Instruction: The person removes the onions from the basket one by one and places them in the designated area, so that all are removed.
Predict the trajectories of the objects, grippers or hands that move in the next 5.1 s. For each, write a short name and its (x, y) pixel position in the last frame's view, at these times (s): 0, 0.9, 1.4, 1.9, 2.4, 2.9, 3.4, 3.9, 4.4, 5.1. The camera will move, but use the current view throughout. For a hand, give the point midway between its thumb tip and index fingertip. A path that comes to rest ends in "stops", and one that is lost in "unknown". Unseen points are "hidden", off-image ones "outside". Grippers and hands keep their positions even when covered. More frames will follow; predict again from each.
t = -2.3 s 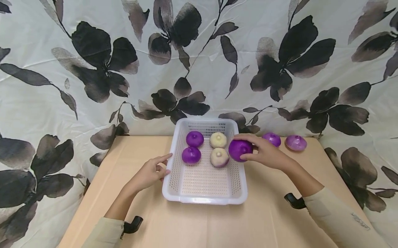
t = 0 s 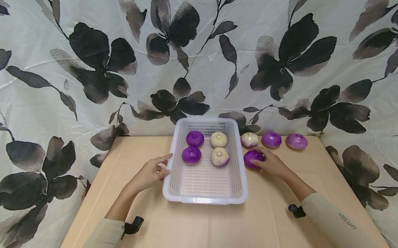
right hand: (251, 155) (255, 142) (231, 138) (207, 138) (194, 148) (191, 152) (189, 155) (186, 160) (184, 162) (190, 151)

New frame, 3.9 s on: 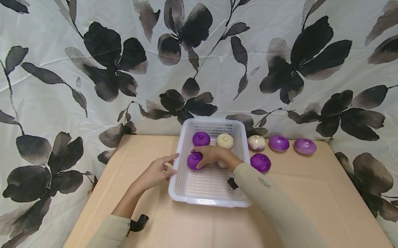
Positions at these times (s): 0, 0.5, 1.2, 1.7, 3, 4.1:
purple onion: (196, 161) (196, 161) (201, 152) (224, 145) (291, 155) (288, 162)
right hand: (193, 161) (190, 162) (197, 152) (219, 144) (290, 153) (289, 159)

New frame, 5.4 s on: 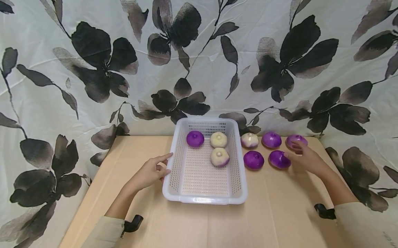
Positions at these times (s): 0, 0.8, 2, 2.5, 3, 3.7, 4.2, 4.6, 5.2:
white onion with purple base: (220, 157) (220, 157) (220, 157) (220, 157) (218, 158) (214, 161) (219, 148) (245, 141) (285, 145)
right hand: (288, 148) (256, 135) (213, 149) (215, 152) (212, 157) (206, 161) (213, 149) (241, 138) (283, 140)

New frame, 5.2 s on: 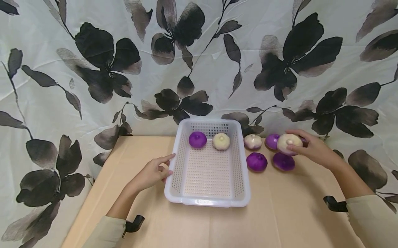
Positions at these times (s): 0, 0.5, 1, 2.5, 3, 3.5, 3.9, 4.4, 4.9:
white onion with purple base: (289, 145) (308, 151) (313, 162) hidden (309, 166) stops
right hand: (287, 139) (307, 145) (316, 154) unknown

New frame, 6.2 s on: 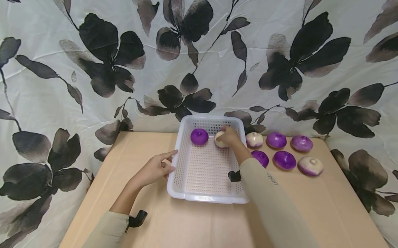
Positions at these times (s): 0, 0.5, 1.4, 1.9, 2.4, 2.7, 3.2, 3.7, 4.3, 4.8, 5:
cream white onion: (222, 139) (219, 140) (221, 137) (227, 126) (249, 127) (263, 135) (271, 151) (268, 175) (266, 184) stops
right hand: (219, 134) (216, 137) (217, 133) (223, 123) (244, 124) (257, 132) (266, 150) (264, 173) (263, 183) stops

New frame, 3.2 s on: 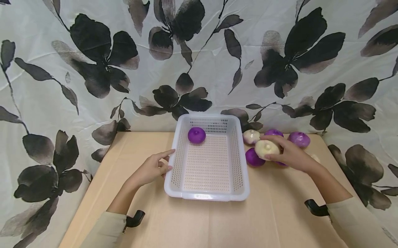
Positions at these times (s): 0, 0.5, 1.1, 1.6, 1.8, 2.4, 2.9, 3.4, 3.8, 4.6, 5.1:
cream white onion: (267, 149) (264, 173) (262, 182) (262, 182) (262, 182) (262, 183) (262, 184) (261, 187) (261, 187) (261, 187) hidden
right hand: (262, 148) (260, 171) (259, 181) (259, 181) (259, 180) (260, 180) (261, 181) (261, 162) (236, 140) (203, 128) (197, 131)

